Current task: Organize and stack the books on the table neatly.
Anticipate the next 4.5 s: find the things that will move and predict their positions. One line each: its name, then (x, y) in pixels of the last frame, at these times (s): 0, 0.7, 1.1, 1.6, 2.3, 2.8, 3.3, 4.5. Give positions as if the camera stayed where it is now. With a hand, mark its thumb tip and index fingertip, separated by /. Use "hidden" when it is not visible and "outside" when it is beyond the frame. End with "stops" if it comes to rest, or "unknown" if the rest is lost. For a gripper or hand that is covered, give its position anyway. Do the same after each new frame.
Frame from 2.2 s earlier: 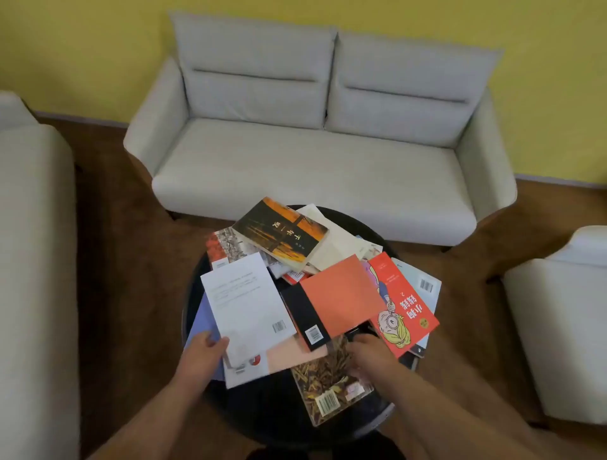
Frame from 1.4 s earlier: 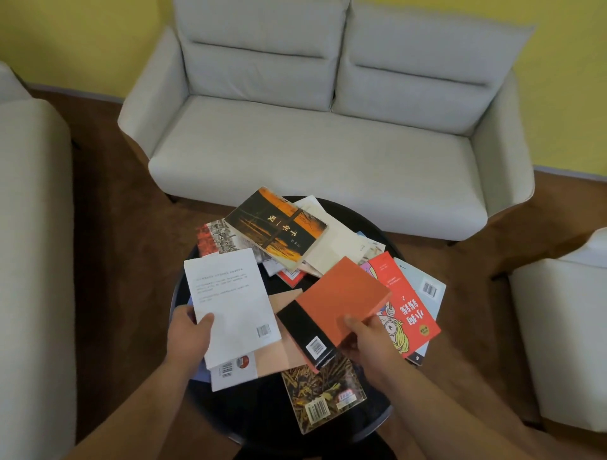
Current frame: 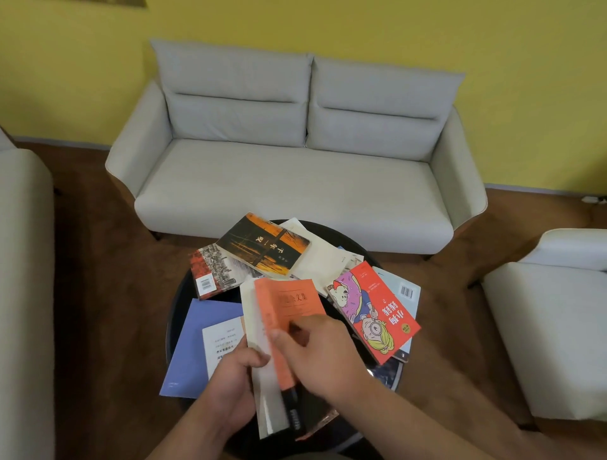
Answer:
white paperback with a few lines of text: (262, 365) hidden hidden hidden (301, 381) (302, 387) (293, 347) (294, 373)
orange book with black band: (292, 346) (302, 359) (320, 360) (342, 378) (345, 381) (343, 387) (328, 375) (344, 399)
peach book with white band: (228, 343) (228, 343) (228, 343) (260, 346) (267, 370) (281, 384) (270, 346) (298, 316)
left hand: (268, 363)/(290, 327) (270, 319)/(288, 329) (294, 335)/(297, 335) (243, 331)/(234, 311) (242, 369)/(248, 357) (270, 399)/(266, 374) (260, 338)/(279, 326) (307, 358)/(300, 356)
right hand: (273, 326)/(285, 339) (321, 326)/(321, 311) (328, 343)/(327, 332) (351, 358)/(354, 357) (358, 363)/(357, 361) (355, 367)/(356, 361) (339, 374)/(329, 346) (356, 375)/(349, 359)

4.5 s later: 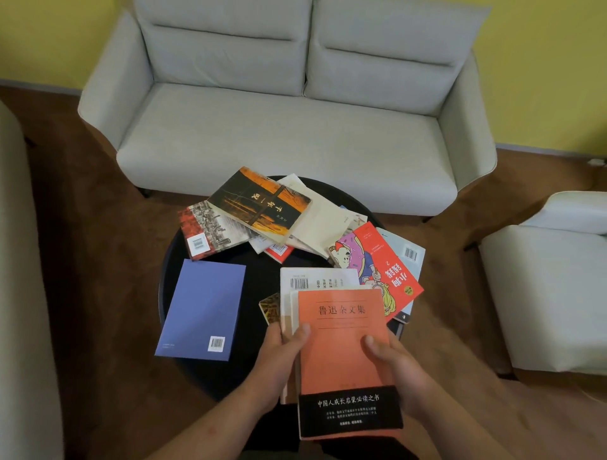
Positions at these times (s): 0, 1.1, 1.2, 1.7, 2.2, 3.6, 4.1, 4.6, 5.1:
white paperback with a few lines of text: (295, 337) hidden hidden hidden hidden (323, 330) (320, 321) hidden hidden
orange book with black band: (347, 362) (401, 378) (403, 381) (403, 383) (324, 365) (332, 352) (329, 343) (317, 356) (311, 343)
peach book with white band: (303, 283) (369, 394) (370, 398) (367, 399) hidden (337, 329) (328, 316) hidden hidden
brown twig-patterned book: (271, 307) (310, 358) (310, 362) (292, 391) hidden hidden hidden hidden hidden
left hand: (309, 323)/(301, 320) (310, 348)/(307, 314) (309, 351)/(319, 307) (309, 385)/(295, 361) (315, 360)/(295, 361) (315, 366)/(296, 316) (308, 363)/(288, 310) (298, 344)/(292, 343) (293, 341)/(290, 333)
right hand: (360, 340)/(351, 323) (420, 369)/(404, 353) (421, 371)/(407, 354) (416, 365)/(399, 360) (336, 344)/(333, 346) (348, 359)/(344, 302) (345, 348)/(339, 298) (325, 339)/(327, 331) (326, 339)/(326, 320)

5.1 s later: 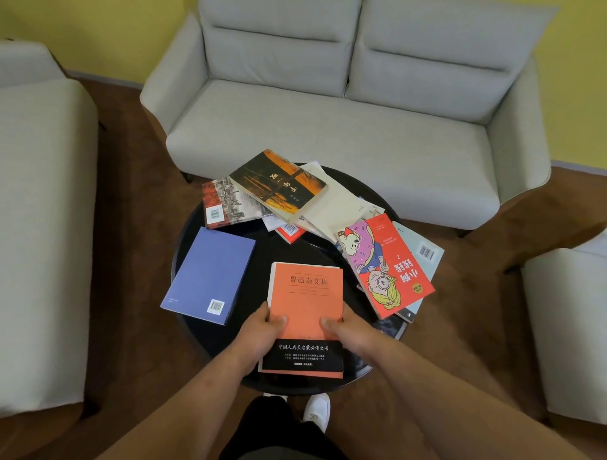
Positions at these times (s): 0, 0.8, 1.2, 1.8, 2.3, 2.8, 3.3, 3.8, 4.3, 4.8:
periwinkle blue book: (210, 275) (213, 275) (207, 289) (303, 317) (302, 317) (304, 321) (304, 321) (304, 321) (304, 321) hidden
red book with cartoon girl and dog: (384, 265) (384, 265) (384, 265) (384, 265) (384, 265) (378, 265) (382, 266) (376, 258) (350, 283) (307, 315)
left hand: (285, 312)/(285, 307) (200, 296)/(176, 288) (194, 306)/(190, 297) (287, 336)/(277, 330) (283, 310)/(287, 294) (324, 324)/(309, 289) (324, 324)/(308, 289) (334, 264)/(313, 218) (313, 275)/(314, 284) (279, 319)/(274, 321)
right hand: (319, 318)/(324, 303) (285, 343)/(285, 291) (286, 343)/(286, 290) (327, 308)/(327, 289) (331, 307)/(326, 294) (391, 271)/(406, 270) (406, 271)/(416, 267) (408, 256)/(408, 246) (398, 228)/(416, 210) (339, 299)/(335, 275)

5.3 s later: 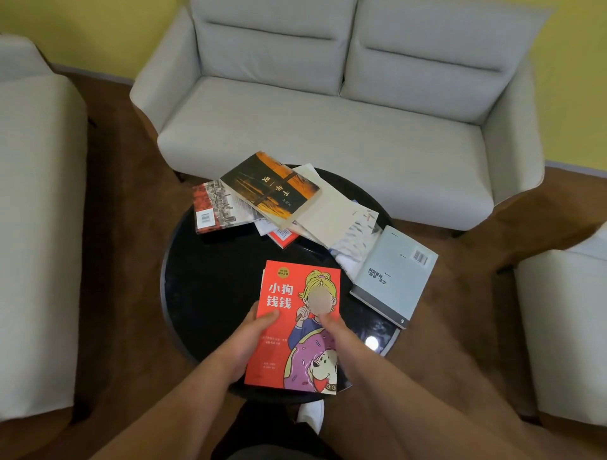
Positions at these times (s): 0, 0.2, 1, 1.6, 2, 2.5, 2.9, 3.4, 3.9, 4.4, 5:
red book with cartoon girl and dog: (296, 326) (293, 323) (280, 326) (280, 326) (280, 326) (280, 326) (280, 326) (280, 326) (280, 326) (267, 272) (254, 264)
black and orange sunset book: (270, 187) (270, 187) (271, 185) (265, 181) (277, 221) (266, 301) (268, 296) (225, 276) (258, 224) hidden hidden
pale blue book with dark band: (395, 275) (395, 275) (393, 276) (396, 277) (409, 274) (394, 289) (363, 297) (290, 296) (284, 296) (305, 296) (291, 297)
left hand: (282, 308)/(279, 304) (278, 309)/(279, 306) (277, 199)/(275, 214) (262, 184)/(261, 182) (247, 226)/(259, 221) (244, 268)/(252, 274) (227, 302)/(189, 300) (219, 297)/(233, 309) (238, 246)/(243, 248) (258, 273)/(250, 292) (270, 282)/(270, 274)
right hand: (318, 314)/(314, 313) (312, 312)/(310, 307) (396, 287)/(413, 292) (404, 287)/(416, 287) (426, 279)/(436, 267) (423, 292)/(430, 258) (388, 294)/(385, 258) (301, 270)/(288, 249) (304, 272)/(307, 257) (325, 281)/(318, 281) (309, 288)/(307, 271)

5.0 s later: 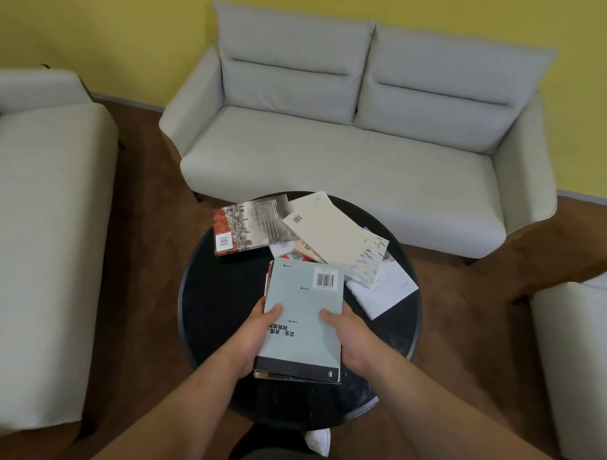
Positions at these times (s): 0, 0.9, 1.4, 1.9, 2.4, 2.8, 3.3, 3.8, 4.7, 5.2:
red book with cartoon girl and dog: (267, 286) (266, 299) (266, 299) (266, 299) hidden hidden hidden hidden hidden hidden
pale blue book with dark band: (302, 321) (308, 348) (308, 348) (308, 348) (308, 348) (308, 348) hidden hidden hidden hidden
grey and red cityscape book: (253, 225) (253, 225) (252, 211) (247, 201) (270, 289) (276, 326) (284, 348) (266, 330) hidden hidden
plain cream book: (327, 232) (324, 229) (326, 231) (336, 225) (375, 257) (352, 307) (347, 325) (319, 334) (304, 320) (304, 320)
left hand: (283, 306)/(283, 298) (232, 255)/(221, 262) (233, 245)/(234, 243) (226, 224)/(226, 213) (252, 313)/(253, 295) (256, 323)/(223, 299) (281, 347)/(272, 344) (277, 321)/(284, 311) (280, 320)/(279, 296) (281, 321)/(276, 295)
right hand: (321, 313)/(318, 296) (350, 263)/(351, 259) (340, 249)/(357, 240) (362, 233)/(368, 228) (401, 274)/(401, 255) (374, 333)/(370, 316) (368, 348)/(366, 326) (336, 334)/(337, 318) (328, 321)/(332, 293) (327, 319)/(330, 290)

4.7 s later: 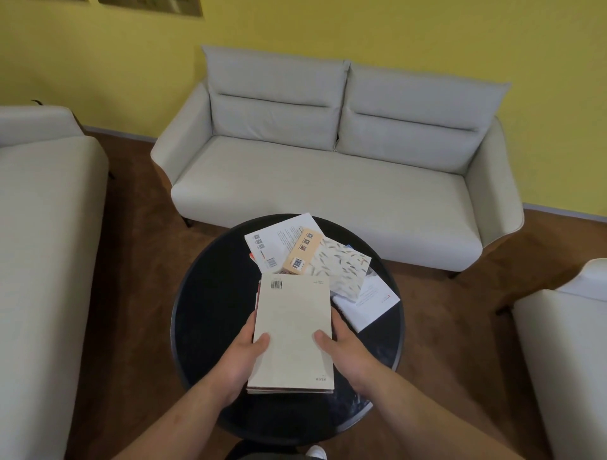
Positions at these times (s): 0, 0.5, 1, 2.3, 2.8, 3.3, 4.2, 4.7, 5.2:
plain cream book: (292, 332) (293, 332) (292, 331) (302, 314) (302, 314) (302, 314) (302, 314) hidden hidden
white book with grey text and QR code: (278, 241) (278, 241) (278, 241) (278, 241) (286, 240) (293, 216) (286, 335) (274, 328) (253, 301)
leaf-patterned book with tan band: (328, 265) (328, 265) (328, 265) (326, 256) (324, 269) (337, 260) (381, 346) (342, 334) (295, 330)
left hand: (270, 334)/(269, 311) (271, 335)/(266, 311) (276, 321)/(272, 320) (246, 241)/(235, 239) (266, 243)/(260, 241) (274, 220)/(268, 217) (266, 369)/(257, 364) (272, 361)/(258, 345) (262, 317)/(265, 308)
right hand: (315, 333)/(318, 306) (314, 331)/(317, 304) (315, 313)/(309, 315) (333, 272)/(336, 268) (332, 266)/(342, 251) (341, 257)/(351, 252) (389, 338)/(386, 336) (359, 330)/(355, 327) (316, 322)/(320, 315)

